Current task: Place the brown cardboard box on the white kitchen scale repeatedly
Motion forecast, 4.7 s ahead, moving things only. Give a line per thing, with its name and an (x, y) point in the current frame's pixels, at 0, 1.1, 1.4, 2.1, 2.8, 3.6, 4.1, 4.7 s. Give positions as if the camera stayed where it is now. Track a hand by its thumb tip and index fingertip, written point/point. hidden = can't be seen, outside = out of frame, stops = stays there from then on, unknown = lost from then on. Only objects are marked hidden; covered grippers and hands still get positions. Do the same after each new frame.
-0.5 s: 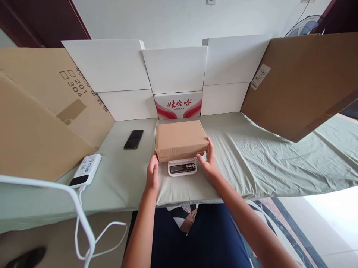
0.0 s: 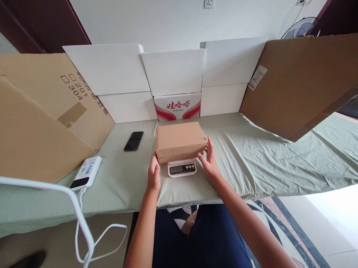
small brown cardboard box: (181, 141) (178, 128) (178, 127) (178, 128) (178, 124) (181, 141) stops
left hand: (157, 164)/(156, 151) (154, 134)/(158, 132) (149, 134)/(153, 131) (157, 134)/(161, 133) (156, 135)/(160, 131) (155, 160)/(158, 151) (150, 161)/(147, 148) (153, 159)/(154, 149)
right hand: (198, 154)/(207, 138) (191, 133)/(197, 123) (194, 133)/(199, 124) (190, 134)/(196, 124) (191, 134)/(197, 122) (199, 155)/(207, 139) (210, 150)/(217, 138) (205, 150)/(206, 138)

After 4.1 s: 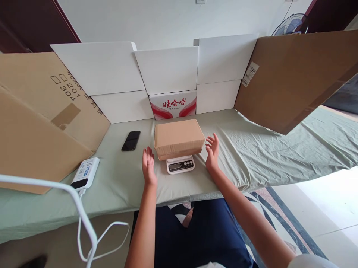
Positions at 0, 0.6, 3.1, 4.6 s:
small brown cardboard box: (179, 138) (179, 139) (173, 126) (176, 122)
left hand: (148, 159)/(145, 147) (152, 158)/(152, 148) (155, 137)/(159, 135) (153, 143)/(155, 134)
right hand: (207, 145)/(213, 134) (202, 146)/(203, 135) (185, 134)/(191, 122) (192, 135)/(201, 122)

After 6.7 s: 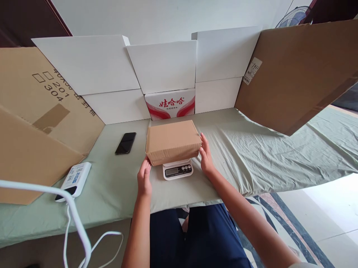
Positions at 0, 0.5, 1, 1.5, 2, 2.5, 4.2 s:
small brown cardboard box: (173, 142) (171, 119) (174, 126) (171, 128) stops
left hand: (146, 167)/(149, 155) (145, 140)/(150, 135) (154, 138)/(157, 137) (151, 137)/(155, 137) (144, 137)/(149, 134) (144, 137)/(150, 134) (147, 136)/(154, 134)
right hand: (200, 147)/(199, 134) (196, 129)/(196, 116) (190, 129)/(192, 120) (187, 130)/(189, 120) (190, 130)/(192, 121) (190, 130)/(190, 123) (190, 130)/(189, 123)

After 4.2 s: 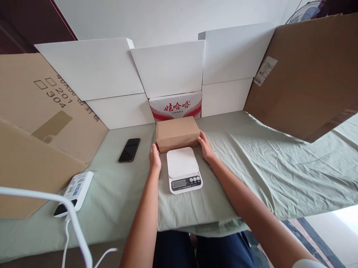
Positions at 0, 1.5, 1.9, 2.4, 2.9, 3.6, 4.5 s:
small brown cardboard box: (177, 134) (177, 133) (182, 130) (185, 150) stops
left hand: (152, 143)/(159, 140) (155, 144)/(159, 142) (162, 151)/(160, 145) (163, 177)/(164, 170) (161, 174)/(162, 162) (161, 173)/(161, 160) (144, 171)/(146, 160)
right hand: (198, 137)/(196, 128) (196, 138)/(195, 128) (201, 145)/(206, 127) (208, 165)/(213, 143) (205, 163)/(209, 144) (206, 162)/(209, 143) (235, 150)/(227, 143)

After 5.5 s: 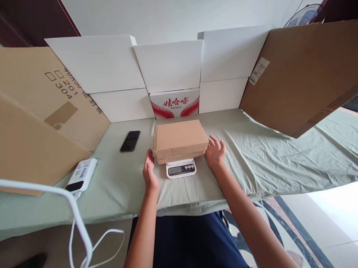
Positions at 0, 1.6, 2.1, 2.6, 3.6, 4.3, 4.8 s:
small brown cardboard box: (180, 141) (177, 127) (176, 127) (177, 127) (177, 127) (177, 127) (178, 121)
left hand: (147, 161)/(148, 150) (153, 134)/(159, 135) unknown
right hand: (220, 139)/(211, 137) (192, 131)/(195, 122) (193, 131)/(193, 123) (193, 131)/(194, 123) (201, 128)/(203, 136) (198, 130)/(195, 129) (198, 129)/(196, 121)

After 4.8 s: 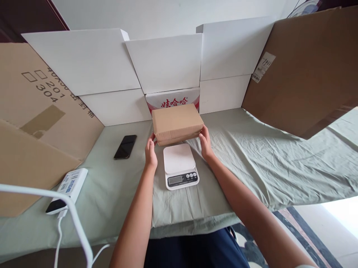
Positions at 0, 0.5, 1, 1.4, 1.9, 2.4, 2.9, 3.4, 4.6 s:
small brown cardboard box: (177, 124) (180, 143) (179, 148) stops
left hand: (150, 140)/(155, 133) (146, 171)/(151, 155) (145, 172)/(151, 157) (144, 172)/(151, 158) (144, 173)/(150, 159) (143, 174)/(151, 160) (143, 174)/(151, 159) (143, 173)/(151, 159) (140, 171)/(147, 159)
right hand: (200, 133)/(198, 123) (207, 153)/(206, 138) (205, 158)/(206, 144) (205, 158)/(205, 145) (206, 157)/(205, 144) (206, 155)/(205, 144) (206, 156)/(205, 145) (206, 156)/(205, 145) (213, 150)/(209, 146)

